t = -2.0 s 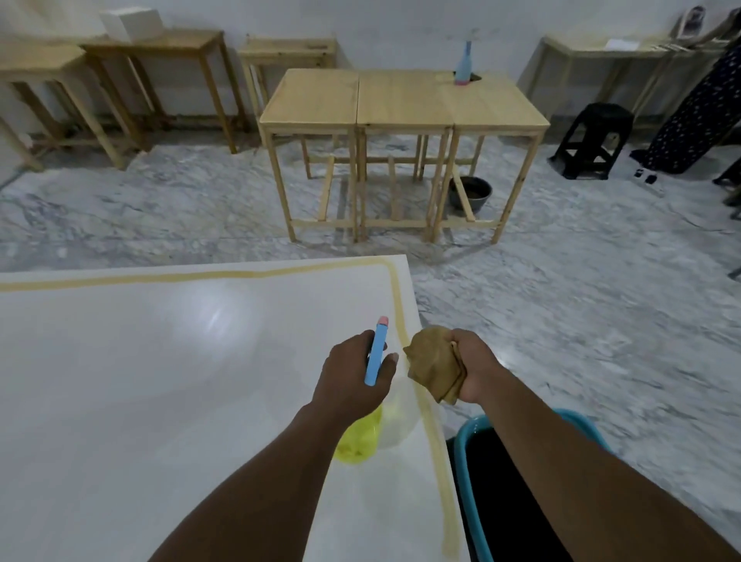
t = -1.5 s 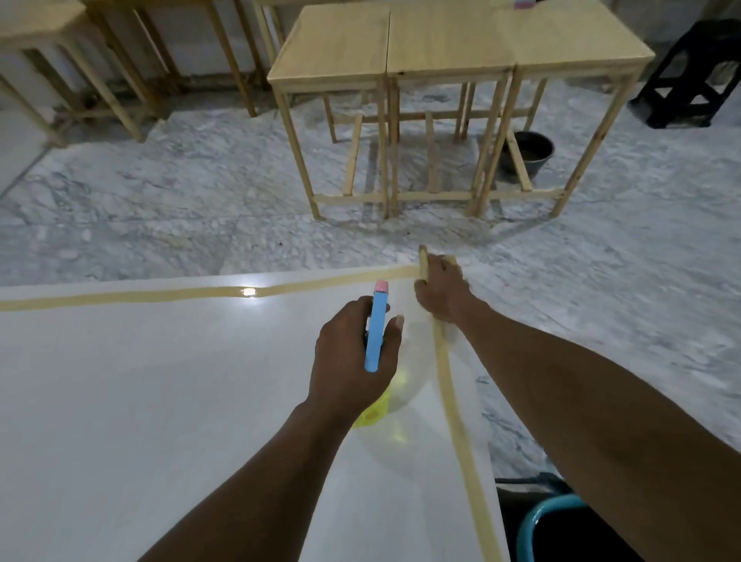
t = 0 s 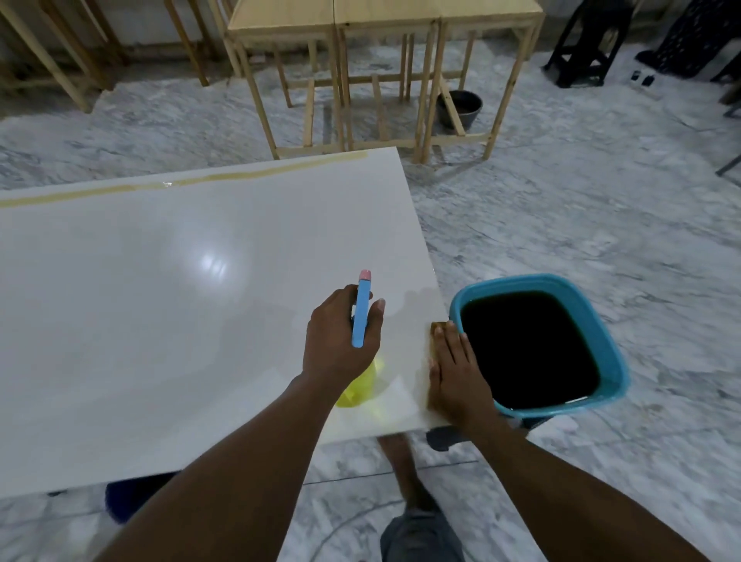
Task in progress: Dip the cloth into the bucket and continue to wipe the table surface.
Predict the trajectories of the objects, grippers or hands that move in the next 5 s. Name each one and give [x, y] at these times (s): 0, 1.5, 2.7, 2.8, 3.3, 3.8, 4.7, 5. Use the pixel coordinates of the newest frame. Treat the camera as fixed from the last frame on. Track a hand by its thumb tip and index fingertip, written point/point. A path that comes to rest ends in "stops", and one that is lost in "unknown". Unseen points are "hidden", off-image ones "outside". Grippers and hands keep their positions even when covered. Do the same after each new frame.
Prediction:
yellow spray bottle with blue trigger: [359, 348] [384, 179] [384, 275] [385, 307] [425, 387] [600, 322] [665, 148] [607, 125]
tan cleaning cloth: [442, 357] [417, 153] [433, 314] [440, 344] [487, 446] [734, 333] outside [680, 71]
left hand: [381, 298]/[369, 302] [395, 150]/[390, 147] [391, 238]/[384, 229] [393, 266]/[387, 259] [453, 331]/[436, 331] [640, 260]/[614, 265] [669, 106]/[660, 111] [605, 90]/[598, 96]
right hand: [435, 358]/[442, 325] [416, 150]/[411, 147] [436, 319]/[433, 295] [445, 350]/[442, 323] [493, 437]/[477, 413] outside/[708, 313] outside/[730, 93] [682, 43]/[667, 60]

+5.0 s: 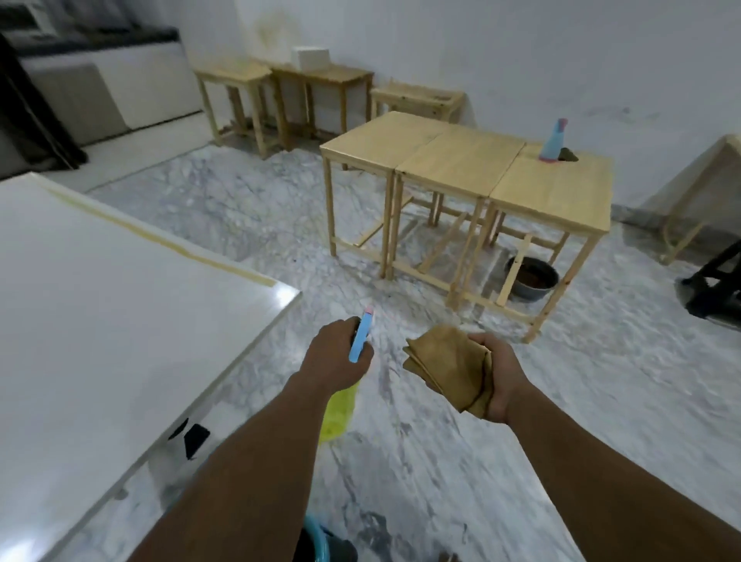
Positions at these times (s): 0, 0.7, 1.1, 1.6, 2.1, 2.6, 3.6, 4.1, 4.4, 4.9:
yellow spray bottle with blue trigger: [346, 382] [284, 279] [247, 220] [225, 179] [150, 168] [56, 167] outside outside outside [52, 208]
tan cleaning cloth: [450, 369] [335, 228] [271, 171] [225, 142] [144, 141] [50, 149] outside outside [8, 195] [66, 217]
left hand: [365, 344]/[359, 347] [277, 245]/[274, 247] [239, 195]/[236, 198] [218, 159]/[214, 162] [150, 154]/[146, 152] [47, 153]/[45, 153] outside outside outside [36, 193]/[32, 201]
right hand: [469, 338]/[437, 349] [331, 203]/[320, 219] [266, 152]/[258, 168] [219, 127]/[213, 140] [138, 130]/[134, 138] [45, 139]/[37, 149] outside outside [4, 202]/outside [64, 227]/[52, 220]

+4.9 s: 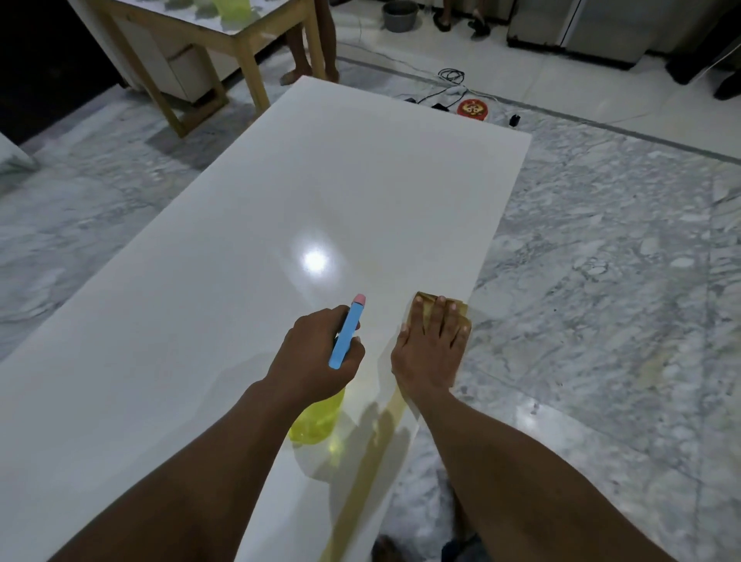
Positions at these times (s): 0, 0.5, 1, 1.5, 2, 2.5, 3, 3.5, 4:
yellow spray bottle with blue trigger: [329, 382] [263, 553] outside outside outside outside outside [528, 358] [503, 187]
tan cleaning cloth: [438, 315] [394, 421] outside outside outside outside outside [615, 286] [566, 162]
left hand: [360, 336]/[357, 326] [298, 488]/[296, 468] outside outside outside outside outside [573, 334]/[571, 332] [523, 159]/[512, 159]
right hand: [410, 326]/[426, 299] [361, 434]/[384, 399] outside/[315, 540] outside outside outside outside [653, 254]/[593, 273] [577, 138]/[560, 144]

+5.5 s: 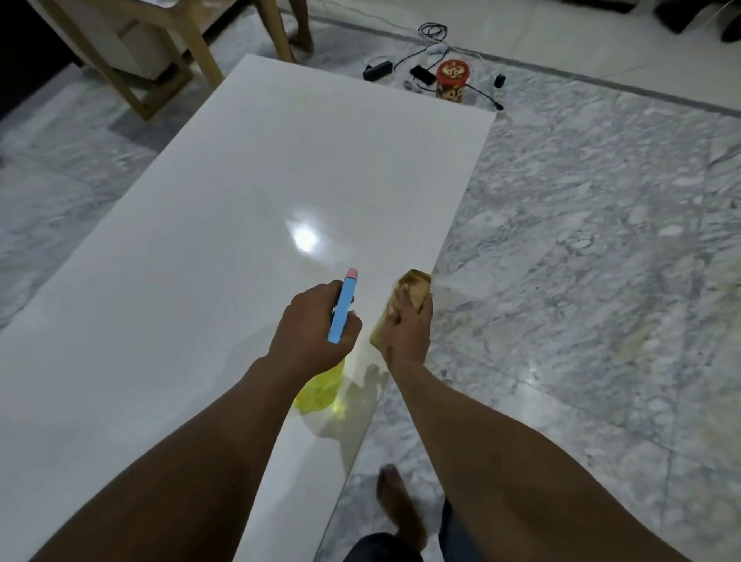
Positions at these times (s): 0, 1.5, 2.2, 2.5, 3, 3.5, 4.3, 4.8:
yellow spray bottle with blue trigger: [329, 355] outside outside outside outside outside outside outside
tan cleaning cloth: [405, 301] outside outside outside outside outside outside outside
left hand: [353, 309]/[349, 300] outside outside outside outside outside outside outside
right hand: [396, 312]/[401, 284] outside outside outside outside outside outside outside

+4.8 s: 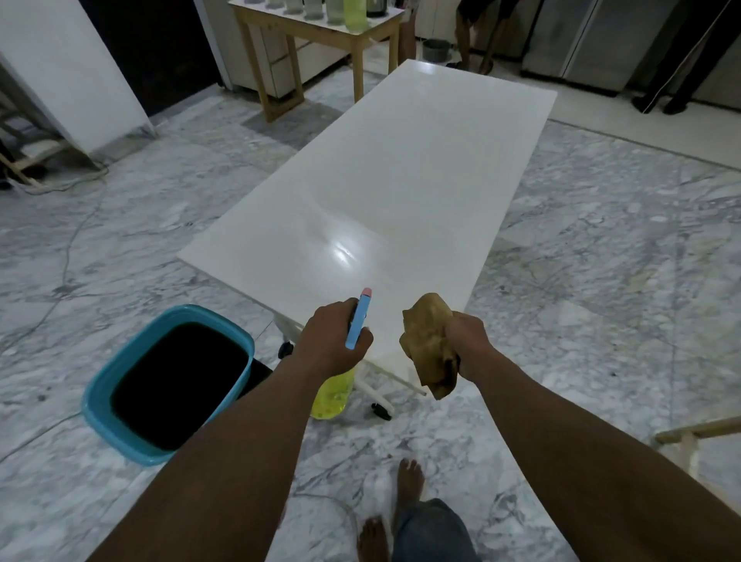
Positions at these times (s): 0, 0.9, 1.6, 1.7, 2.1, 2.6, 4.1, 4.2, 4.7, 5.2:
yellow spray bottle with blue trigger: [342, 365] [182, 340] [28, 356] [29, 331] [17, 281] outside [214, 151] [223, 162] [232, 181] [241, 182]
tan cleaning cloth: [430, 343] [289, 292] [164, 309] [160, 295] [128, 275] [60, 252] [202, 224] [199, 234] [219, 238] [224, 245]
left hand: [364, 326]/[357, 322] [203, 292]/[200, 282] [55, 303]/[57, 294] [59, 288]/[61, 280] [42, 248]/[48, 242] outside [219, 146]/[238, 151] [227, 162]/[243, 164] [239, 182]/[251, 183] [233, 185]/[265, 187]
right hand: [444, 326]/[431, 327] [302, 279]/[294, 277] [170, 293]/[170, 295] [167, 282]/[168, 285] [141, 264]/[136, 264] [63, 242]/[78, 245] [204, 223]/[212, 226] [203, 234]/[209, 234] [200, 236]/[227, 241] [230, 225]/[237, 246]

